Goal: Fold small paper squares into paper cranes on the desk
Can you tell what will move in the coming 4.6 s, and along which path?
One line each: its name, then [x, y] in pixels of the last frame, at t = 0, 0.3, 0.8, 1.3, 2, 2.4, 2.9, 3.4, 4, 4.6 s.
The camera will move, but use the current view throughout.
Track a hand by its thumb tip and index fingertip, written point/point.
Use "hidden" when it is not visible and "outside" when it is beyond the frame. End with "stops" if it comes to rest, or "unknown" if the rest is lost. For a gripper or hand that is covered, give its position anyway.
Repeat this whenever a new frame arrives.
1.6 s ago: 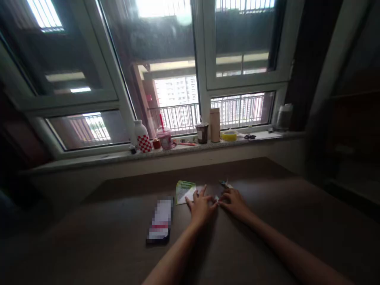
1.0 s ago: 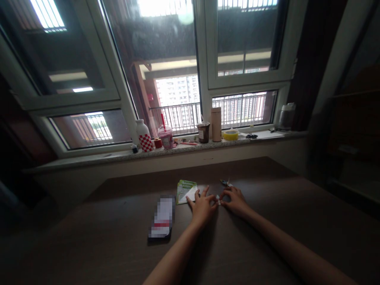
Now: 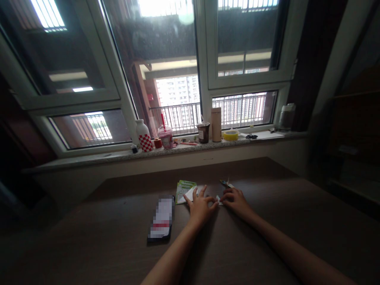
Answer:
left hand: [217, 203]/[217, 203] [218, 203]/[217, 202] [220, 203]/[218, 202] [218, 203]/[219, 198] [217, 205]/[218, 198] [217, 204]/[219, 198] [217, 202]/[218, 199] [218, 205]/[217, 196] [213, 200]/[212, 196] [212, 201]/[212, 198]
right hand: [223, 202]/[220, 201] [221, 202]/[220, 200] [220, 203]/[219, 199] [221, 203]/[219, 199] [224, 205]/[220, 198] [224, 204]/[221, 201] [221, 202]/[223, 204] [221, 205]/[219, 203] [221, 205]/[217, 208] [221, 205]/[215, 205]

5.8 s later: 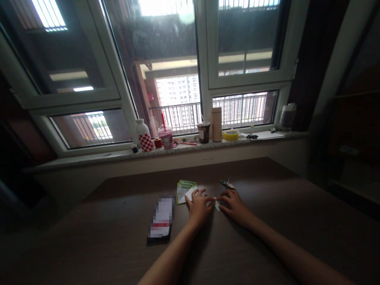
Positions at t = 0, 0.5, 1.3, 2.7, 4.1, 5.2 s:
right hand: [219, 206]/[216, 200] [219, 206]/[217, 201] [220, 201]/[218, 200] [221, 207]/[219, 208] [221, 200]/[221, 202] [222, 203]/[218, 201]

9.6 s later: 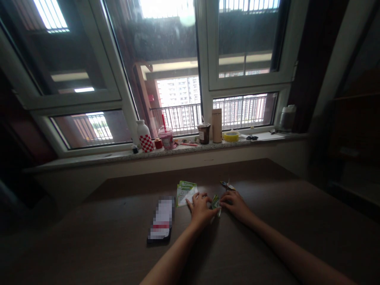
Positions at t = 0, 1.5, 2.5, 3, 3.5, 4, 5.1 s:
left hand: [218, 209]/[214, 205] [219, 209]/[214, 206] [214, 202]/[214, 204] [213, 199]/[213, 201] [216, 201]/[216, 203] [213, 199]/[214, 199] [216, 202]/[217, 202]

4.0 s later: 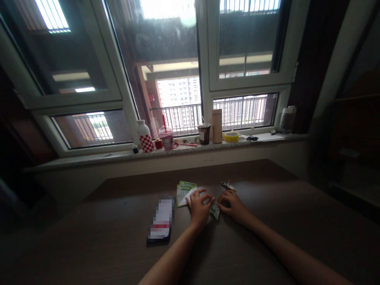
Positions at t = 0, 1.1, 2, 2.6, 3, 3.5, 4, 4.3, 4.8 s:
partly folded green and white paper square: [214, 211] [216, 213] [216, 211] [219, 203] [219, 202] [219, 202] [218, 207] stops
right hand: [218, 205]/[219, 206] [219, 205]/[220, 207] [219, 206]/[221, 207] [223, 197]/[223, 199] [223, 198]/[223, 199] [222, 199]/[222, 201] [220, 204]/[220, 204] stops

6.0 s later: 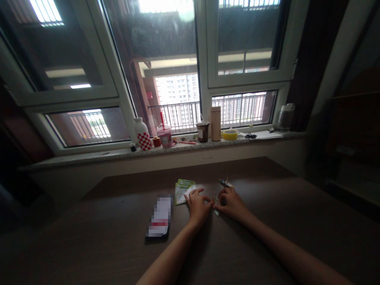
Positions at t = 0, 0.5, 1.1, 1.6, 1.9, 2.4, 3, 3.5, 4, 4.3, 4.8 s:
right hand: [214, 207]/[220, 204] [218, 213]/[219, 204] [217, 202]/[219, 204] [219, 199]/[217, 197] [219, 198]/[218, 199] [218, 198]/[219, 201] [217, 200]/[217, 203] [216, 202]/[216, 204] [216, 203]/[216, 206] [216, 204]/[215, 207] [216, 207]/[216, 207]

